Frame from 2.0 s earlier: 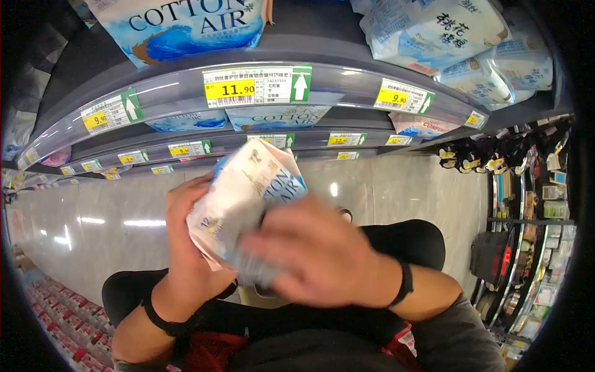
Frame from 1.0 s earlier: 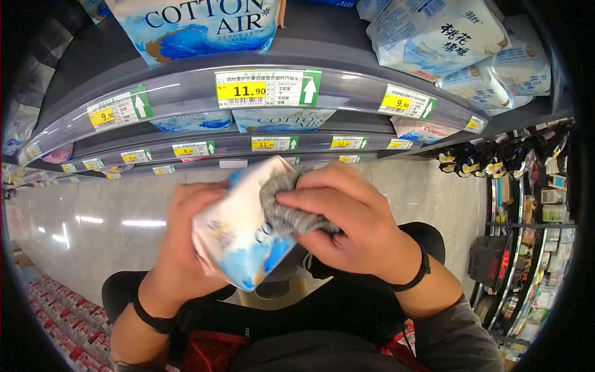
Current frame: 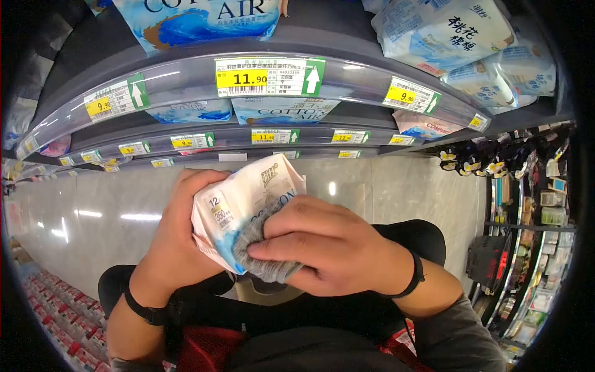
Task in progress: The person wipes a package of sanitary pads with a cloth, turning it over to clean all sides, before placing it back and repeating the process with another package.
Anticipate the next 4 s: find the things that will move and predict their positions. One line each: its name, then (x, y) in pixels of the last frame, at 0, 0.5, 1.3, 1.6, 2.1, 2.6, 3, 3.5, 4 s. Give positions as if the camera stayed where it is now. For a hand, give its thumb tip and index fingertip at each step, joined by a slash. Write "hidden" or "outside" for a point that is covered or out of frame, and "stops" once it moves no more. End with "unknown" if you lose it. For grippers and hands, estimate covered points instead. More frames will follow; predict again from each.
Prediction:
blue and white Cotton Air sanitary pad package: (247, 210) (252, 225) (254, 201) (240, 204) (240, 215) (244, 212) (258, 212) (264, 207) (233, 186)
gray cloth: (262, 246) (266, 236) (311, 185) (311, 187) (312, 186) (320, 182) (310, 220) (296, 271) (337, 166)
left hand: (255, 255)/(226, 178) (253, 257)/(241, 193) (266, 243)/(228, 176) (237, 215)/(220, 164) (183, 182)/(240, 174) (163, 196)/(216, 168) (199, 281)/(185, 162) (259, 281)/(191, 182) (237, 231)/(178, 164)
right hand: (281, 273)/(257, 249) (277, 251)/(256, 236) (307, 169)/(309, 151) (303, 167)/(303, 152) (305, 171)/(303, 147) (308, 164)/(304, 145) (298, 174)/(273, 173) (320, 184)/(270, 186) (344, 145)/(332, 127)

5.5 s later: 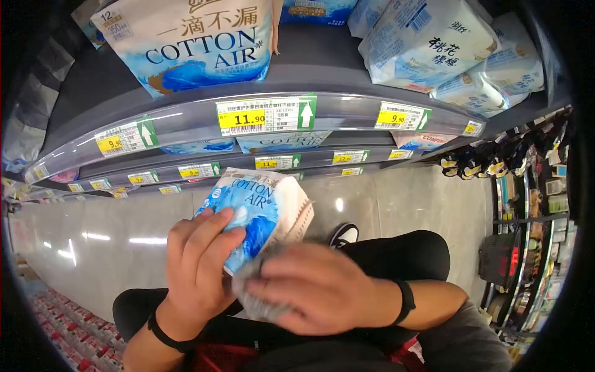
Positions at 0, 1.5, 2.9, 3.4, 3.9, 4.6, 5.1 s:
blue and white Cotton Air sanitary pad package: (256, 212) (251, 222) (289, 233) (279, 227) (263, 226) (264, 238) (270, 230)
gray cloth: (260, 290) (274, 236) (325, 246) (299, 244) (269, 245) (311, 212) (290, 221)
left hand: (251, 259)/(235, 232) (254, 264)/(239, 234) (264, 249)/(247, 210) (279, 271)/(252, 221) (261, 266)/(245, 229) (267, 269)/(240, 238) (267, 265)/(248, 227)
right hand: (273, 307)/(255, 287) (282, 253)/(275, 228) (301, 307)/(303, 270) (311, 268)/(299, 222) (293, 265)/(262, 236) (315, 224)/(306, 185) (301, 248)/(287, 212)

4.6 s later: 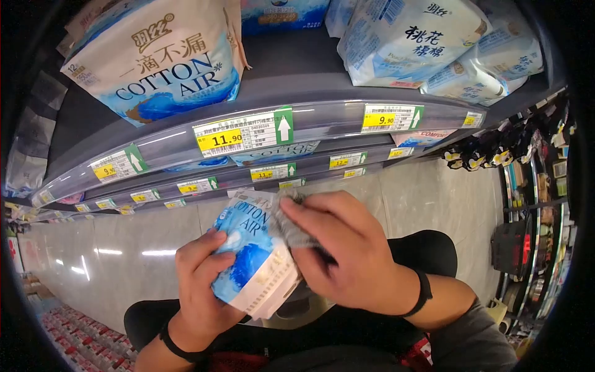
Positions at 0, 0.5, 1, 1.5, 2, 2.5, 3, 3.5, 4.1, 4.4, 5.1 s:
blue and white Cotton Air sanitary pad package: (256, 253) (261, 244) (265, 242) (246, 229) (248, 234) (249, 229) (258, 238) (259, 241) (244, 251) (257, 255) (265, 266)
gray cloth: (296, 228) (276, 237) (258, 270) (318, 203) (270, 256) (266, 253) (266, 258) (295, 208) (261, 292) (260, 301) (259, 331)
left hand: (262, 282)/(230, 255) (263, 277)/(236, 244) (258, 280)/(235, 244) (254, 266)/(208, 217) (255, 265)/(209, 226) (257, 265)/(208, 225) (264, 275)/(236, 239) (261, 270)/(219, 222) (187, 215)/(237, 209) (207, 217)/(257, 216) (220, 225)/(262, 223)
right hand: (303, 238)/(287, 201) (289, 262)/(271, 229) (278, 285)/(250, 259) (318, 217)/(310, 181) (278, 275)/(259, 240) (282, 263)/(261, 241) (284, 268)/(261, 244) (295, 221)/(283, 191) (278, 300)/(249, 283) (283, 299)/(252, 284) (279, 331)/(253, 321)

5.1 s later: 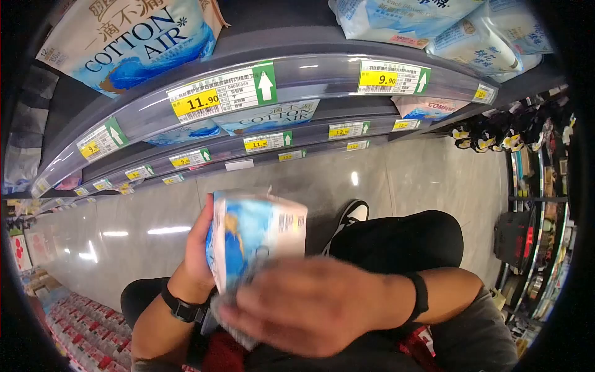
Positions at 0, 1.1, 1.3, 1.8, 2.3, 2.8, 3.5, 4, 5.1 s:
blue and white Cotton Air sanitary pad package: (256, 242) (230, 198) (224, 195) (191, 200) (247, 229) (262, 222) (248, 232) (244, 233) (252, 225)
gray cloth: (237, 316) (307, 201) (297, 232) (298, 195) (255, 216) (238, 261) (263, 209) (252, 209) (237, 235)
left hand: (208, 198)/(254, 196) (167, 243)/(167, 165) (184, 280)/(152, 178) (223, 252)/(142, 182) (259, 254)/(224, 207) (264, 260)/(229, 207) (254, 253)/(218, 202) (251, 257)/(215, 203) (254, 260)/(220, 215)
right hand: (260, 317)/(229, 306) (301, 167)/(284, 154) (283, 176)/(266, 162) (293, 170)/(287, 152) (273, 237)/(249, 206) (264, 269)/(230, 254) (290, 204)/(276, 167) (275, 240)/(242, 195) (258, 259)/(239, 223)

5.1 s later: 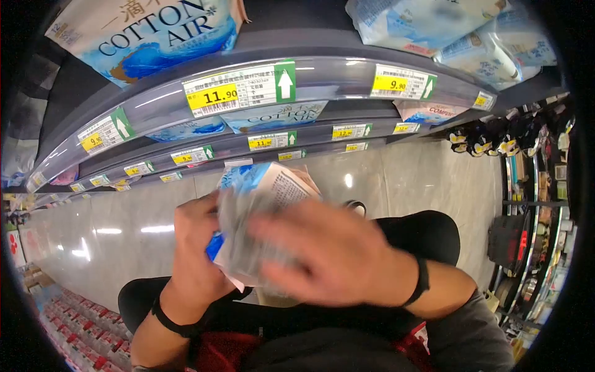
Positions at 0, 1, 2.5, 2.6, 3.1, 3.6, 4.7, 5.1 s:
blue and white Cotton Air sanitary pad package: (260, 223) (249, 224) (264, 246) (263, 252) (259, 250) (256, 199) (240, 202) (240, 202)
gray cloth: (251, 232) (308, 182) (331, 174) (332, 177) (324, 178) (320, 157) (298, 182) (291, 185)
left hand: (261, 258)/(229, 213) (269, 272)/(211, 209) (259, 267)/(221, 223) (262, 282)/(217, 233) (259, 280)/(213, 219) (249, 278)/(189, 180) (256, 249)/(205, 190) (255, 250)/(206, 196)
right hand: (270, 257)/(255, 221) (304, 193)/(311, 144) (320, 161)/(313, 139) (323, 155)/(309, 147) (326, 155)/(302, 149) (327, 133)/(302, 140) (289, 192)/(300, 158) (284, 204)/(291, 171)

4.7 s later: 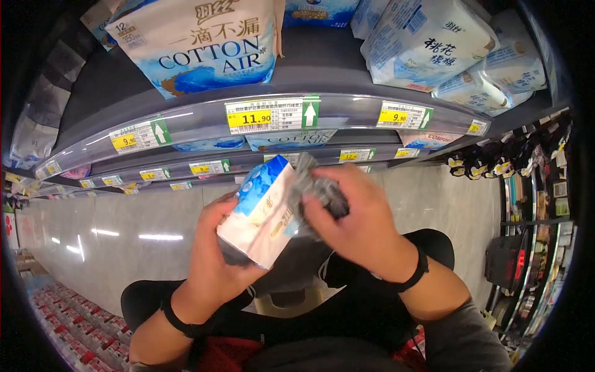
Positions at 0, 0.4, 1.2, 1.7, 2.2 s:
blue and white Cotton Air sanitary pad package: (260, 210) (260, 210) (262, 224) (265, 239) (260, 238)
gray cloth: (314, 195) (307, 198) (306, 218) (299, 230) (295, 231)
left hand: (270, 254)/(232, 197) (269, 255)/(232, 203) (265, 260)/(243, 205) (260, 267)/(240, 211) (264, 269)/(241, 210)
right hand: (305, 203)/(316, 176) (301, 214)/(308, 186) (300, 221)/(299, 187) (290, 246)/(293, 200) (286, 251)/(285, 203)

